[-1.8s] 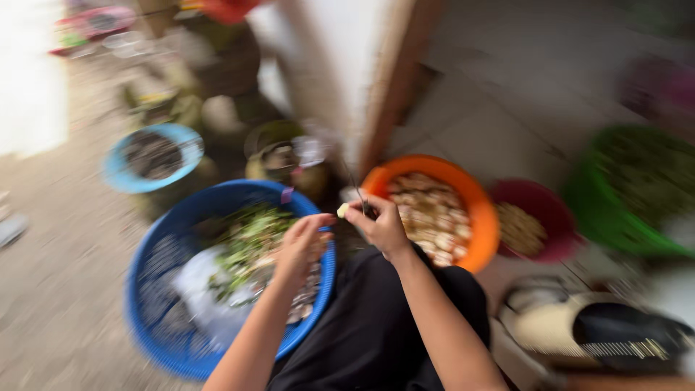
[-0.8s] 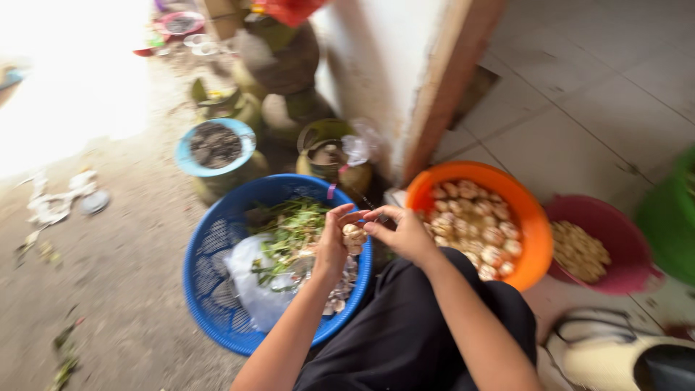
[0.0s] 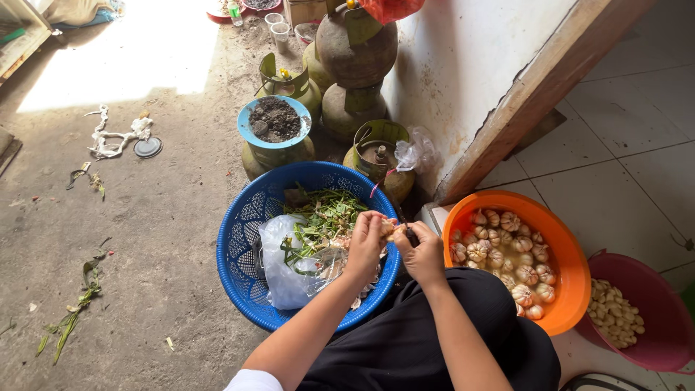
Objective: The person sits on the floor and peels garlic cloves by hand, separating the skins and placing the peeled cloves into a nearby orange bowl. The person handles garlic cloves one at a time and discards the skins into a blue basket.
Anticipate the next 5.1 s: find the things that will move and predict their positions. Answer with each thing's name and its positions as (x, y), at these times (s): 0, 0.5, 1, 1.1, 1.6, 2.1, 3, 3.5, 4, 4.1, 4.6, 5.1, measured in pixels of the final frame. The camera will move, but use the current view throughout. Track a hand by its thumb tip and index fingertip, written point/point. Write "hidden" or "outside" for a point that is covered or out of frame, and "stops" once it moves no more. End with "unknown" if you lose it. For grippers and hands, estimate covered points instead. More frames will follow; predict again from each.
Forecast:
small black-handled knife: (408, 230) (413, 226) (412, 226) (411, 227) (377, 226) (376, 227) (395, 223) (407, 216) (394, 229) (391, 229) (383, 228) (383, 226)
partial garlic bulb: (383, 228) (376, 234) (379, 238) (379, 239) (360, 235) (359, 235) (363, 235) (364, 237) (347, 232) (347, 233) (355, 234) (356, 231)
garlic clove: (399, 229) (397, 223) (394, 223) (393, 224) (376, 220) (380, 223) (384, 227) (384, 235) (363, 224) (365, 224) (372, 226) (372, 222)
left hand: (377, 217)/(382, 218) (385, 220)/(387, 224) (385, 225)/(390, 224) (386, 227)/(387, 226) (375, 226)/(381, 222) (375, 230)/(377, 234) (381, 230)/(387, 223) (386, 240)/(387, 225) (365, 228)/(365, 214) (366, 230)/(365, 215) (375, 231)/(371, 222) (376, 227)/(373, 219)
right hand: (395, 232)/(400, 231) (395, 231)/(397, 219) (392, 235)/(394, 217) (390, 235)/(393, 217) (386, 238)/(384, 213) (384, 238)/(381, 221) (401, 229)/(397, 233) (415, 220)/(411, 224) (386, 231)/(386, 229) (385, 232)/(382, 232) (386, 231)/(376, 225) (388, 231)/(378, 220)

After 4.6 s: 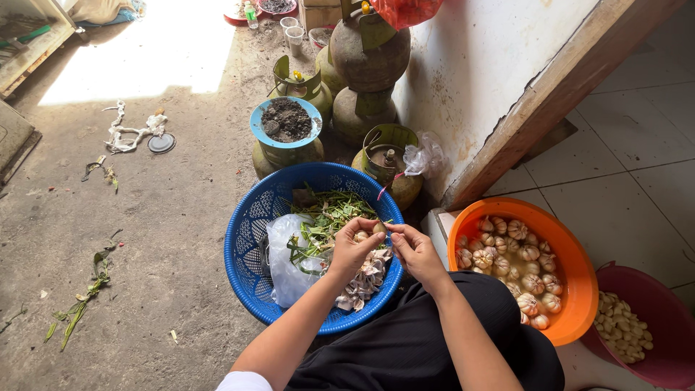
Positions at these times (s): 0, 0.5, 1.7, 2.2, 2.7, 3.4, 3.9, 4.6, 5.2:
small black-handled knife: (389, 230) (390, 229) (393, 221) (393, 220) (402, 221) (391, 226) (430, 230) (668, 310) (389, 230)
partial garlic bulb: (361, 236) (362, 233) (366, 231) (364, 230) (365, 235) (355, 235) (389, 244) (392, 254) (367, 241)
garlic clove: (378, 228) (379, 224) (384, 222) (380, 222) (376, 220) (365, 220) (418, 226) hidden hidden
left hand: (381, 234)/(377, 224) (382, 230)/(379, 222) (385, 225)/(383, 217) (381, 227)/(380, 216) (371, 220)/(378, 212) (358, 217)/(361, 215) (391, 231)/(394, 232) (403, 243)/(401, 238) (375, 229)/(375, 225)
right hand: (392, 234)/(382, 227) (394, 233)/(384, 222) (403, 231)/(393, 221) (403, 232)/(392, 222) (408, 229)/(398, 217) (384, 241)/(391, 239) (415, 231)/(427, 228) (654, 291)/(650, 291) (395, 240)/(392, 221)

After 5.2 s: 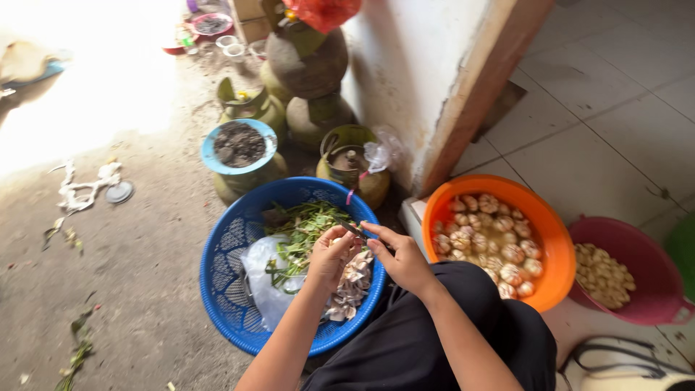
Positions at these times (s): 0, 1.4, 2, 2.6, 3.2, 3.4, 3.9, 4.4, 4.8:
small black-handled knife: (362, 234) (378, 229) (381, 225) (372, 236) stops
partial garlic bulb: (345, 248) (363, 244) (354, 247) (349, 243) stops
garlic clove: (356, 231) (375, 232) (371, 243) (366, 235) stops
left hand: (350, 234)/(350, 230) (370, 229)/(373, 229) (372, 243)/(371, 231) (368, 238)/(363, 234) (369, 236)/(367, 229) (370, 236)/(367, 231) (366, 234)/(367, 225) (369, 236)/(365, 229) (370, 238)/(367, 233)
right hand: (369, 243)/(363, 224) (388, 235)/(380, 237) (391, 232)/(381, 232) (377, 245)/(365, 234) (381, 241)/(369, 231) (382, 240)/(369, 231) (388, 237)/(374, 230) (384, 237)/(371, 230) (381, 239)/(369, 230)

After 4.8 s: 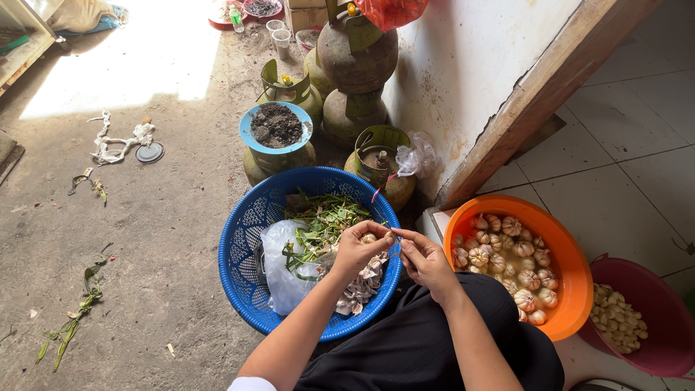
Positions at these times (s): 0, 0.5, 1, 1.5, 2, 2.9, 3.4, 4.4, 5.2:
small black-handled knife: (394, 232) (391, 230) (402, 229) (396, 242) (396, 234) (638, 297) (407, 239) (404, 237) (433, 233)
partial garlic bulb: (368, 239) (365, 242) (357, 243) (341, 244) (362, 244) (401, 246) (384, 240) (387, 246) (377, 239)
garlic clove: (389, 236) (386, 234) (376, 233) (351, 232) (384, 243) hidden hidden hidden hidden
left hand: (391, 239)/(387, 234) (384, 236)/(384, 231) (374, 235)/(375, 225) (348, 228)/(349, 226) (381, 240)/(388, 244) (398, 245)/(407, 233) (396, 252)/(393, 228) (391, 248)/(396, 234) (375, 233)/(387, 227)
right hand: (402, 242)/(391, 231) (402, 241)/(392, 231) (410, 235)/(401, 224) (389, 250)/(386, 237) (386, 246)/(393, 242) (610, 293)/(622, 281) (389, 249)/(396, 236) (391, 257)/(399, 243) (414, 238)/(411, 228)

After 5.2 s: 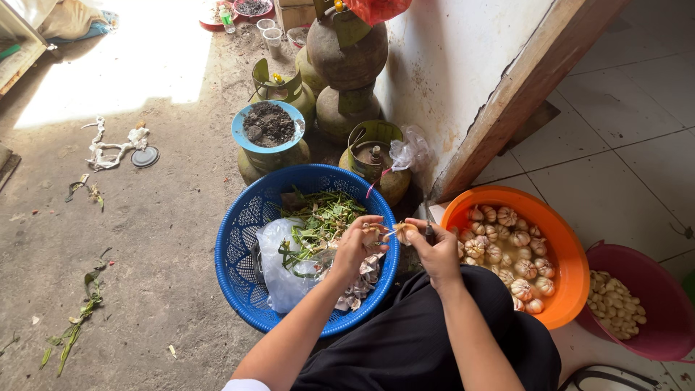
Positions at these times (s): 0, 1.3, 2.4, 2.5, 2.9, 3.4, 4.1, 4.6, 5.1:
small black-handled knife: (428, 226) (427, 224) (376, 230) (376, 230) (382, 230) (386, 226) (398, 231) (409, 214) (393, 231)
partial garlic bulb: (372, 234) (374, 245) (358, 239) (357, 239) (363, 239) (366, 237) (371, 239) (364, 241) (346, 240)
garlic clove: (405, 232) (405, 227) (377, 225) (376, 226) (381, 226) (386, 226) (388, 233) (387, 239) (362, 227)
left hand: (370, 228)/(382, 221) (390, 240)/(395, 224) (373, 232)/(379, 222) (373, 232)/(379, 223) (375, 230)/(378, 229) (381, 227)/(382, 229) (380, 229)/(388, 225) (383, 239)/(391, 228) (359, 234)/(363, 218)
right hand: (409, 231)/(406, 221) (413, 223)/(407, 220) (387, 243)/(383, 219) (387, 243)/(384, 218) (391, 241)/(384, 220) (395, 238)/(389, 221) (404, 235)/(396, 237) (416, 221)/(408, 222) (395, 232)/(394, 231)

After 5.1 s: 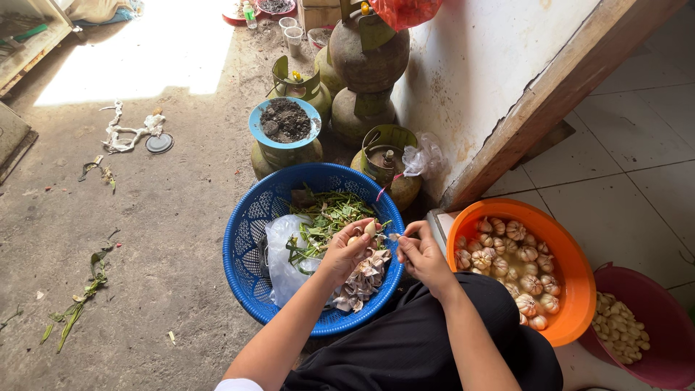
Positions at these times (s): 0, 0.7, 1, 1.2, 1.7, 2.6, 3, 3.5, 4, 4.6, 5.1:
small black-handled knife: (402, 236) (393, 230) (394, 230) (397, 225) (396, 229) (401, 225) (400, 230) (400, 222) (397, 229) (408, 217) (397, 238)
partial garlic bulb: (354, 241) (369, 240) (371, 241) (370, 239) (374, 238) (370, 237) (373, 237) (371, 235) (370, 235) (349, 231) (357, 246)
garlic clove: (370, 229) (386, 227) (388, 230) (388, 227) (390, 226) (390, 228) (392, 228) (392, 229) (390, 231) (365, 220) (374, 237)
left hand: (367, 236)/(372, 220) (385, 235)/(385, 220) (387, 236)/(386, 224) (384, 233)/(388, 219) (392, 232)/(389, 224) (383, 229)/(385, 219) (394, 232)/(393, 224) (384, 228)/(388, 221) (395, 237)/(390, 227) (362, 219)/(367, 214) (366, 228)/(373, 241)
right hand: (403, 237)/(402, 236) (400, 239)/(389, 223) (402, 238)/(390, 227) (406, 237)/(394, 224) (404, 238)/(394, 223) (408, 237)/(398, 221) (405, 238)/(396, 221) (409, 236)/(397, 223) (406, 239)/(394, 226) (415, 233)/(406, 220) (380, 248)/(385, 224)

